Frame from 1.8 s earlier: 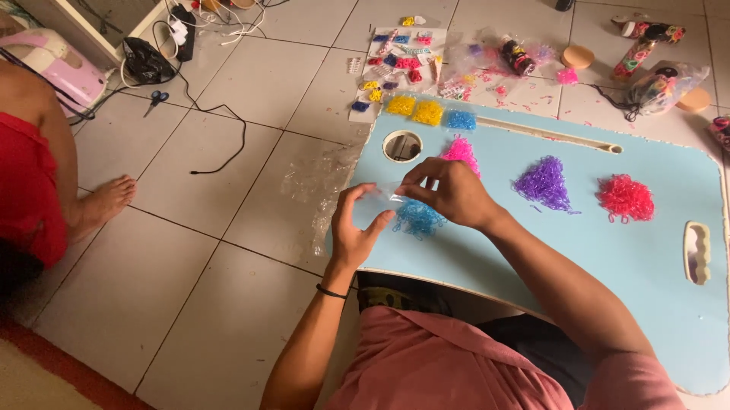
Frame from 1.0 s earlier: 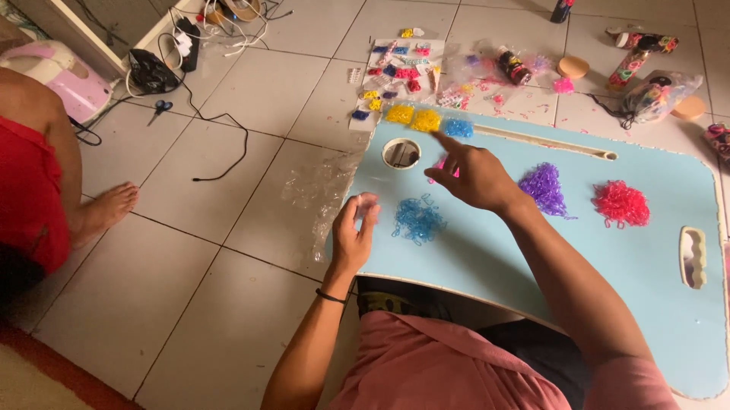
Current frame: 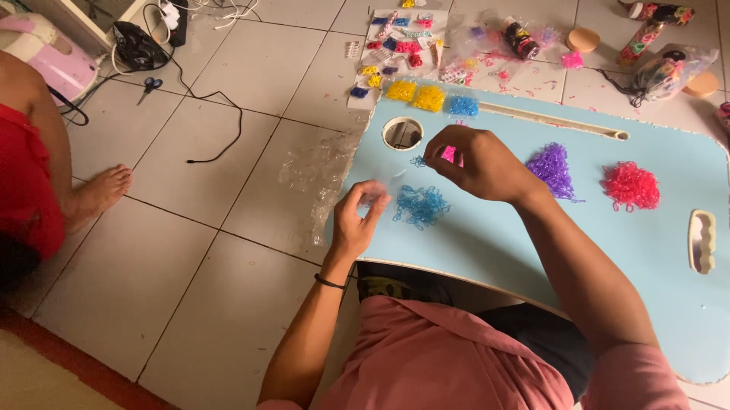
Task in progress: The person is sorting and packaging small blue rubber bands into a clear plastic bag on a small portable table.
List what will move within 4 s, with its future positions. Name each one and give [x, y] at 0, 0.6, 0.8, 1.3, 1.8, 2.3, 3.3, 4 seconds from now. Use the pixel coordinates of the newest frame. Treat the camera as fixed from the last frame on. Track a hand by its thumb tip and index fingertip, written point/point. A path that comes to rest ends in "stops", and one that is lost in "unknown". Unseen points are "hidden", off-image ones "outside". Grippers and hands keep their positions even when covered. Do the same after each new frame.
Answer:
left hand: [389, 197]/[382, 188] [402, 207]/[393, 197] [400, 207]/[391, 196] [401, 210]/[392, 202] [392, 205]/[382, 194] [392, 205]/[382, 193] [399, 215]/[391, 198] [385, 203]/[387, 200]
right hand: [440, 167]/[431, 157] [419, 188]/[417, 185] [418, 193]/[414, 191] [406, 202]/[404, 196] [478, 117]/[502, 55] [411, 178]/[404, 150] [399, 210]/[389, 208] [401, 201]/[393, 192]

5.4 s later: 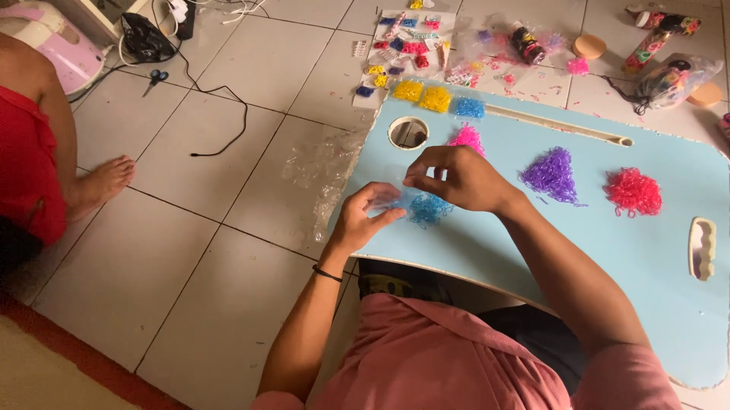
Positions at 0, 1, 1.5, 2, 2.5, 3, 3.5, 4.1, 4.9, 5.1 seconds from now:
small clear plastic bag: [394, 189] [376, 192] [379, 190] [386, 188] [387, 190] [388, 188] [389, 182] [391, 181] [394, 187] [396, 187]
left hand: [404, 213]/[397, 193] [391, 200]/[384, 192] [393, 199]/[386, 191] [401, 198]/[393, 185] [402, 202]/[392, 187] [401, 198]/[390, 183] [401, 199]/[391, 183] [402, 200]/[392, 185] [404, 206]/[397, 188] [404, 206]/[397, 189]
right hand: [411, 185]/[409, 178] [436, 218]/[440, 192] [442, 197]/[439, 192] [450, 196]/[445, 190] [457, 150]/[451, 148] [445, 138]/[442, 134] [481, 72]/[478, 74] [431, 136]/[425, 133] [412, 157]/[401, 153] [414, 170]/[406, 169]

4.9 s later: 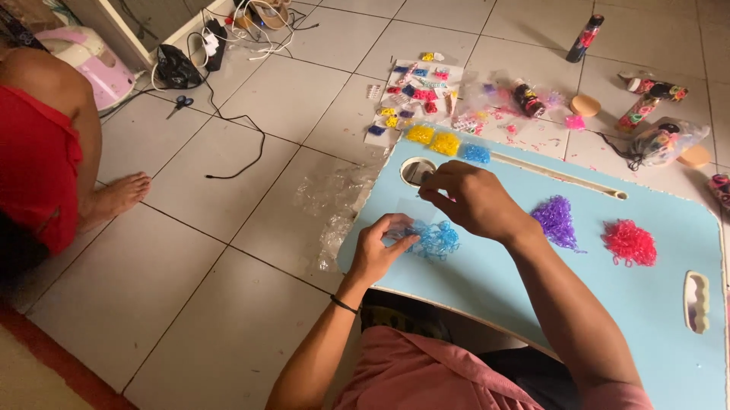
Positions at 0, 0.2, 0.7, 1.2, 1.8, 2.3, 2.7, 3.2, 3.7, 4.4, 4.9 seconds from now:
left hand: [417, 239]/[411, 221] [418, 239]/[412, 222] [417, 239]/[412, 222] [419, 236]/[411, 218] [417, 233]/[411, 217] [411, 228]/[411, 224] [412, 228]/[413, 216] [409, 222]/[411, 209] [414, 227]/[409, 225] [419, 231]/[421, 228] [413, 228]/[420, 227]
right hand: [432, 193]/[421, 188] [431, 205]/[424, 204] [427, 207]/[420, 200] [434, 191]/[428, 186] [434, 198]/[429, 192] [447, 205]/[440, 200] [430, 208]/[427, 201] [425, 212]/[423, 205] [425, 212]/[423, 212] [414, 219]/[417, 217] [421, 226]/[420, 223]

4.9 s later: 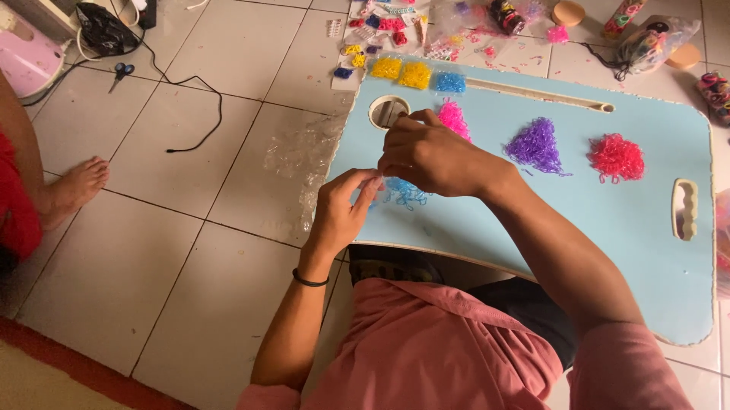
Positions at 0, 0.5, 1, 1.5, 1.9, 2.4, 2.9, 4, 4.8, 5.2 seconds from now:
small clear plastic bag: [379, 183] [369, 175] [370, 172] [367, 176] [378, 174] [379, 181] [377, 182] [357, 172] stops
left hand: [377, 179]/[384, 177] [373, 173]/[372, 168] [378, 175]/[375, 161] [382, 177]/[378, 165] [396, 190]/[384, 152] [396, 194]/[392, 172] [393, 197]/[394, 177] [370, 192]/[368, 185] [366, 188]/[361, 175] [370, 191]/[367, 178]
right hand: [386, 175]/[384, 172] [379, 162]/[380, 159] [376, 155]/[377, 153] [372, 174]/[374, 177] [386, 157]/[389, 158] [388, 176]/[384, 172] [387, 169]/[382, 162] [379, 178]/[370, 137] [423, 176]/[419, 168] [410, 160]/[402, 153]

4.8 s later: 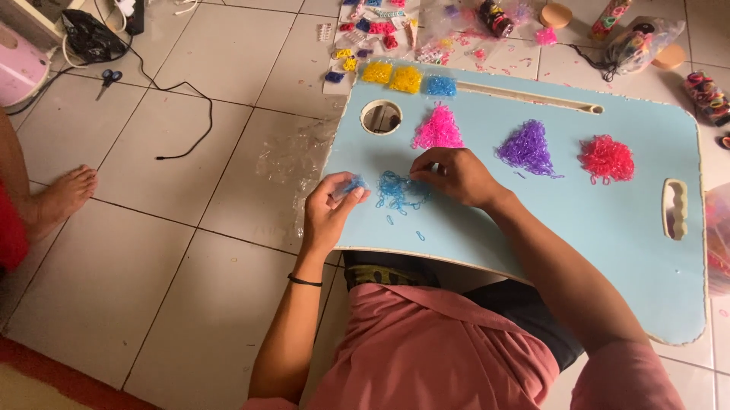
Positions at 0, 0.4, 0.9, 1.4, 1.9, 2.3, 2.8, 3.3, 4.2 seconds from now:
left hand: [361, 191]/[356, 179] [365, 194]/[362, 182] [365, 194]/[363, 184] [368, 195]/[364, 186] [373, 196]/[367, 192] [363, 195]/[356, 184] [366, 195]/[361, 183] [362, 194]/[360, 183] [362, 192]/[362, 189]
right hand: [416, 179]/[413, 171] [404, 163]/[396, 156] [353, 165]/[353, 171] [338, 169]/[350, 172] [358, 145]/[352, 142] [420, 189]/[415, 171] [425, 179]/[421, 173] [441, 155]/[442, 128] [427, 181]/[422, 175]

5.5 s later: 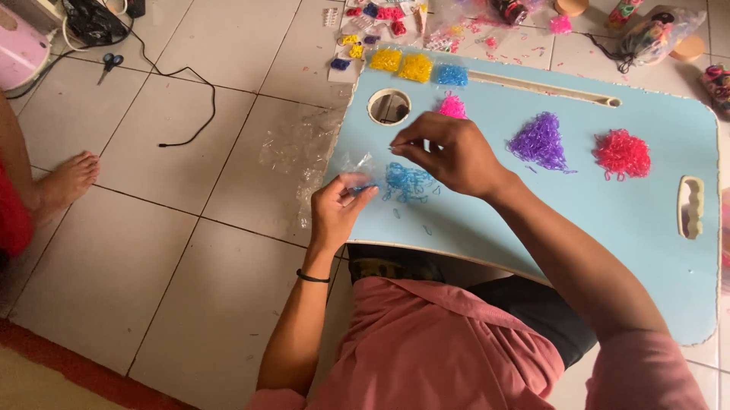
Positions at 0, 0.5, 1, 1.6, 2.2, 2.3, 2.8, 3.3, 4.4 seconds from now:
small clear plastic bag: [358, 174] [360, 186] [363, 186] [360, 177] [363, 169] [364, 159] [359, 78] [361, 86] [367, 92]
left hand: [375, 191]/[368, 181] [378, 194]/[373, 185] [381, 199]/[376, 190] [373, 193]/[368, 180] [377, 189]/[372, 176] [381, 181]/[375, 169] [376, 95]/[369, 88] [375, 100]/[367, 93] [380, 106]/[373, 99]
right hand: [399, 148]/[396, 142] [351, 184]/[374, 178] [361, 181]/[373, 177] [460, 221]/[477, 154] [423, 176]/[423, 163] [422, 174]/[424, 161] [422, 181]/[424, 167] [432, 187]/[429, 166] [435, 182]/[430, 169]

